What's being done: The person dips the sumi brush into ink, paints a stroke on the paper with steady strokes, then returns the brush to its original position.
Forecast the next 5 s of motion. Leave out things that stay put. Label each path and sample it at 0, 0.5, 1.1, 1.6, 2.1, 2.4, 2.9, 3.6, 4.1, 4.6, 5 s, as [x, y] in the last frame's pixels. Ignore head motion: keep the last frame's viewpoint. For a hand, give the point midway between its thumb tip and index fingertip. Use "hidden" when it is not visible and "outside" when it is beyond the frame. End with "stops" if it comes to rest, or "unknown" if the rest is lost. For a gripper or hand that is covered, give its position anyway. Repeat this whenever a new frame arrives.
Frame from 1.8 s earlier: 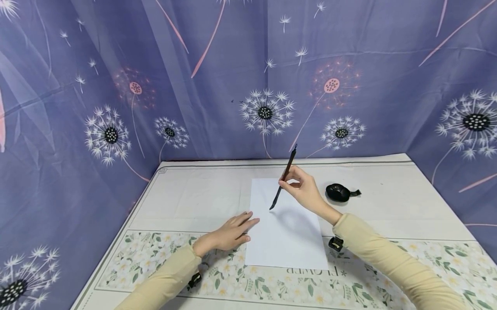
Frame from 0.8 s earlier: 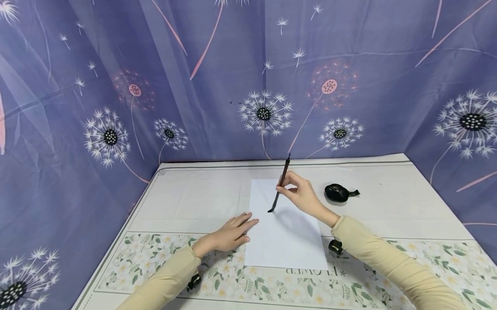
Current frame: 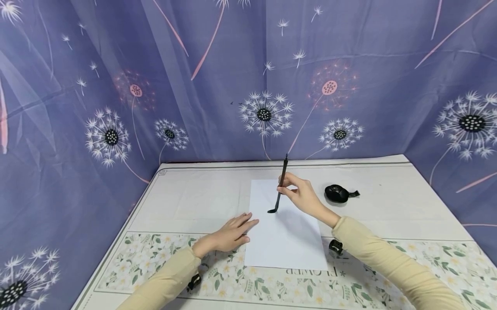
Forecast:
black sumi brush: [281, 184] [286, 183] [292, 181] [294, 180] [297, 176] [301, 172] [309, 172] [315, 173] [320, 172] [323, 170] [324, 171]
right hand: [280, 186] [285, 185] [291, 184] [293, 182] [296, 177] [299, 174] [307, 174] [314, 175] [319, 173] [322, 172] [325, 171]

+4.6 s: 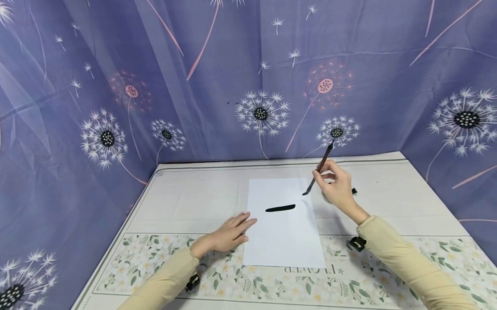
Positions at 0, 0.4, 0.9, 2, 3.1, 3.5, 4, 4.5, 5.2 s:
black sumi brush: [319, 169] [321, 169] [324, 167] [331, 164] [334, 164] [334, 165] [338, 165] [341, 165] [343, 165]
right hand: [319, 171] [321, 169] [324, 168] [330, 165] [334, 164] [334, 165] [336, 165] [340, 165] [341, 166]

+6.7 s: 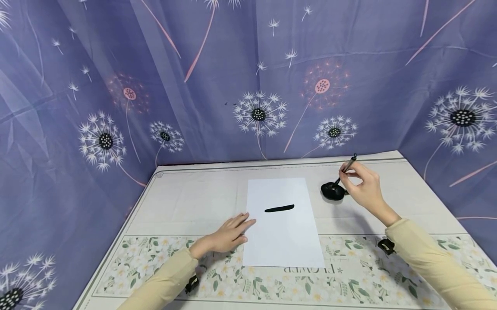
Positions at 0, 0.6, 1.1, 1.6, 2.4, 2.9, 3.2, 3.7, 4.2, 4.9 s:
black sumi brush: [345, 171] [345, 172] [344, 176] [345, 178] [352, 180] [352, 194] [352, 203] [355, 209] [360, 213] [362, 217]
right hand: [344, 172] [344, 175] [344, 177] [346, 178] [351, 181] [351, 194] [351, 202] [356, 210] [361, 214] [365, 218]

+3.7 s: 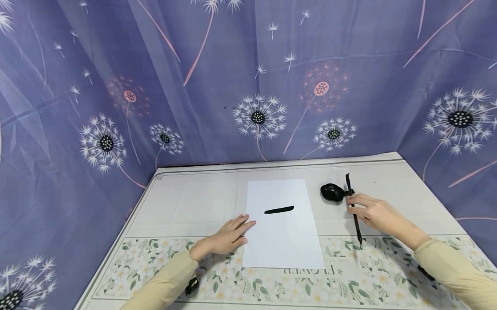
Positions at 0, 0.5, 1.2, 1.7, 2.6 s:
black sumi brush: [354, 210] [359, 214] [361, 218] [361, 219] hidden
right hand: [355, 211] [361, 215] [365, 219] [366, 224] unknown

